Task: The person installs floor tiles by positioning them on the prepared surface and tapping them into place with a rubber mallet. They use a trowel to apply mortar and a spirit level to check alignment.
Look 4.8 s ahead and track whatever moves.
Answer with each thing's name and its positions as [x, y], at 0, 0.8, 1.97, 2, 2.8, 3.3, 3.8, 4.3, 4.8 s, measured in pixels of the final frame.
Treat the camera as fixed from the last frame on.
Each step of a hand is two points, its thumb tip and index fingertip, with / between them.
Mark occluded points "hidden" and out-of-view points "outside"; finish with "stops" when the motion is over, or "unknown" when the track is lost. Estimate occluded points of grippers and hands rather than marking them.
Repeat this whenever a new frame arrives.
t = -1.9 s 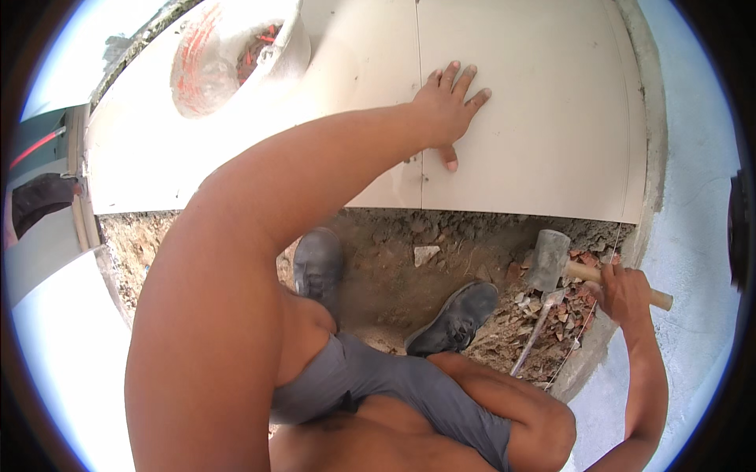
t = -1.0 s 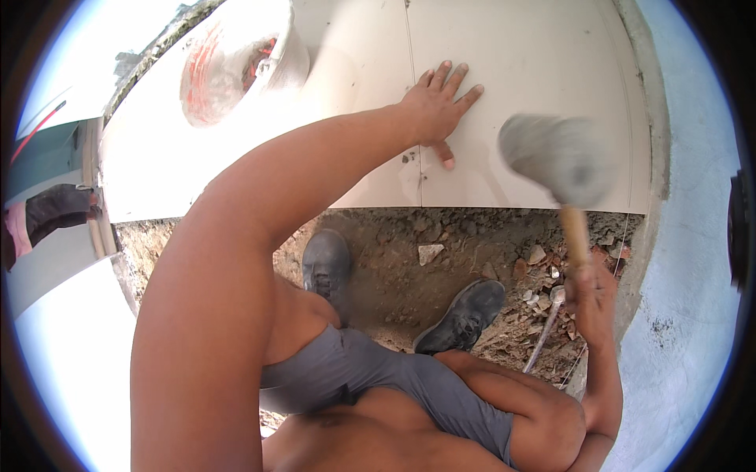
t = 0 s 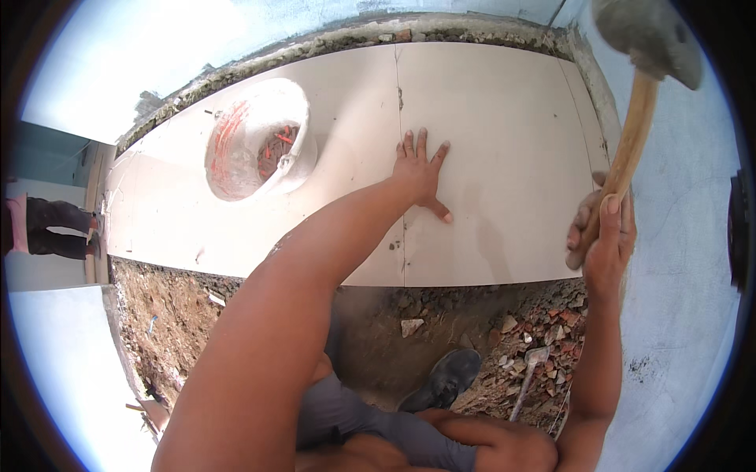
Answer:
rubber mallet with wooden handle: [641, 100] [521, 98] [685, 144] [692, 148] [606, 77] [612, 72] [585, 93] [637, 126] [607, 179]
right hand: [617, 189]/[591, 184] [535, 156]/[535, 184] [646, 214]/[622, 219] [654, 208]/[628, 209] [600, 119]/[588, 143] [597, 114]/[587, 130] [586, 120]/[577, 142] [619, 181]/[605, 194] [605, 218]/[597, 239]

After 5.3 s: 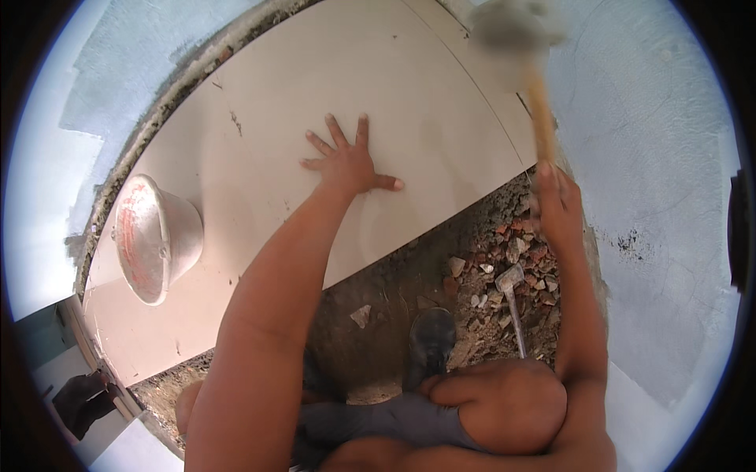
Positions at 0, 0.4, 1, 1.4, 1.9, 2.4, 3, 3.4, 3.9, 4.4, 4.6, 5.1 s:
rubber mallet with wooden handle: [532, 76] [585, 137] [527, 107] [495, 108] [544, 158] [383, 28] [409, 5] [502, 107] [533, 182] [521, 251] [555, 334] [538, 266]
left hand: [399, 192]/[360, 121] [398, 188]/[359, 116] [376, 194]/[344, 122] [357, 209]/[327, 137] [363, 176]/[330, 133] [367, 166]/[322, 133] [355, 164]/[312, 134] unknown
right hand: [538, 165]/[527, 193] [557, 220]/[541, 235] [547, 194]/[538, 217] [524, 195]/[524, 220] [528, 234]/[520, 246] [409, 90]/[427, 120] [450, 100]/[464, 143] [519, 198]/[517, 226] [568, 223]/[571, 194] [549, 250]/[553, 236] [577, 318]/[582, 297] [570, 283]/[577, 261]

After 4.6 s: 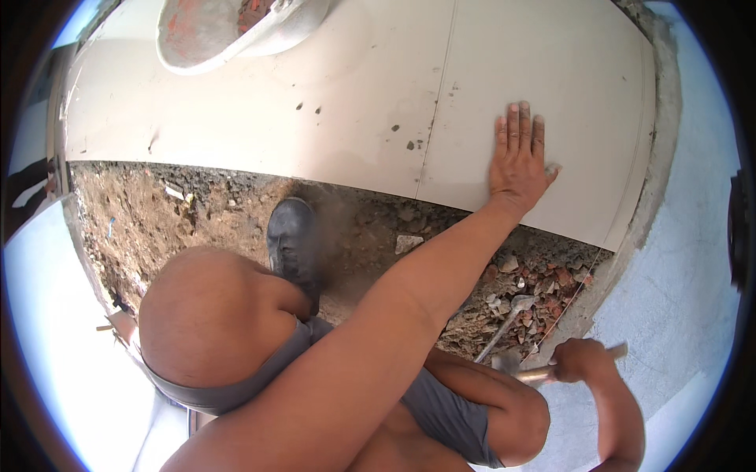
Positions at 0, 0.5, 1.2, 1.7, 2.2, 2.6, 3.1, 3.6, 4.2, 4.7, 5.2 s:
rubber mallet with wooden handle: [532, 374] [567, 322] [666, 158] [667, 105] [668, 58] [710, 113] [680, 121] [691, 242] [644, 196] [648, 227] [694, 246]
right hand: [556, 377]/[565, 364] [579, 354]/[588, 341] [633, 197]/[614, 203] [652, 155]/[632, 174] [645, 105]/[620, 119] [677, 145]/[655, 152] [656, 148]/[642, 157] [647, 258]/[628, 251] [612, 249]/[598, 252] [606, 272]/[587, 272] [673, 245]/[657, 249]

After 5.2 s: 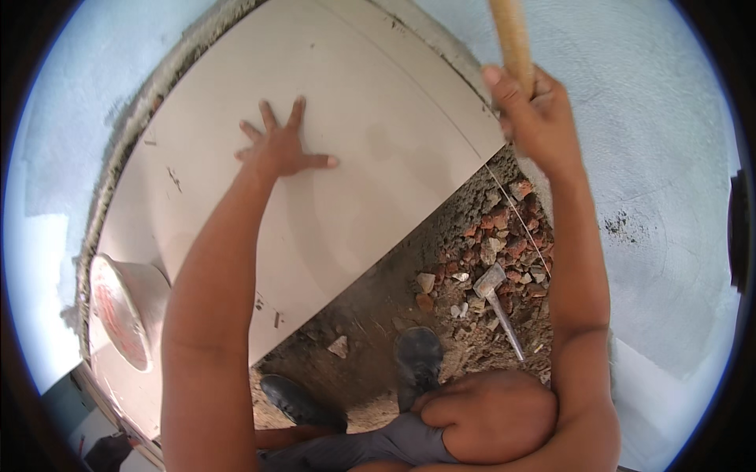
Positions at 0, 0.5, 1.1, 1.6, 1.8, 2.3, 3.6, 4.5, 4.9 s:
rubber mallet with wooden handle: [508, 24] [359, 72] outside outside outside outside [204, 20] outside outside
left hand: [333, 168]/[297, 99] [332, 165]/[295, 98] [331, 151]/[296, 88] [341, 146]/[306, 83] unknown
right hand: [483, 74]/[494, 98] [390, 136]/[412, 143] [374, 37]/[382, 44] [360, 31]/[384, 42] outside/[355, 17] [339, 39]/[364, 45] [250, 66]/[279, 77] outside/[378, 15] outside/[385, 13]

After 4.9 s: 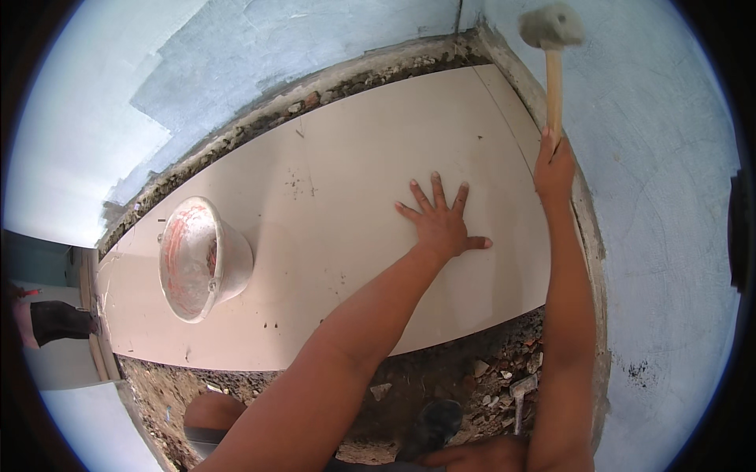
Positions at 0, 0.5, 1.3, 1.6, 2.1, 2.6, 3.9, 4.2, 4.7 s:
rubber mallet with wooden handle: [553, 64] [526, 109] hidden hidden hidden hidden [535, 406] [543, 371] [517, 386]
left hand: [490, 247]/[461, 185] [494, 245]/[467, 185] [429, 289]/[384, 251] [431, 289]/[384, 248] [424, 286]/[373, 242] [430, 277]/[384, 235] [439, 277]/[387, 225] [430, 280]/[379, 228] [422, 288]/[382, 226]
right hand: [545, 129]/[546, 144] [541, 152]/[547, 168] [558, 204]/[559, 214] [547, 219]/[540, 231] [554, 248]/[555, 247] [500, 233]/[504, 231] [545, 408]/[552, 397] [549, 382]/[554, 374] [527, 399]/[536, 382]

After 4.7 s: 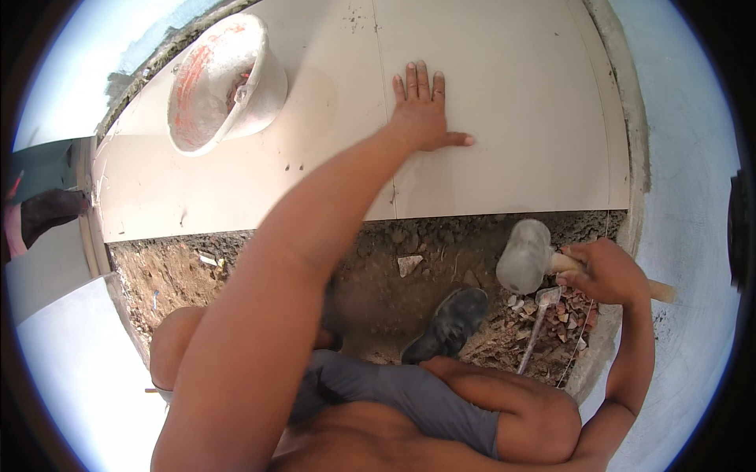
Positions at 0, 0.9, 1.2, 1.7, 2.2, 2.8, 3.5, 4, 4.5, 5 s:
rubber mallet with wooden handle: [559, 263] [576, 141] [553, 153] [566, 173] [564, 117] [555, 112] [649, 114] [625, 105] [634, 106] [591, 154]
left hand: [467, 142]/[434, 73] [406, 165]/[393, 86] [410, 164]/[392, 86] [394, 173]/[388, 87] [397, 172]/[387, 84] [394, 174]/[387, 85] [529, 176]/[525, 101] unknown
right hand: [569, 279]/[577, 265] [582, 196]/[574, 216] [563, 196]/[561, 211] [564, 239]/[557, 254] [579, 203]/[568, 211] [549, 179]/[549, 186] [622, 150]/[614, 156] [620, 168]/[608, 184] [615, 177]/[597, 195] [582, 210]/[574, 224]

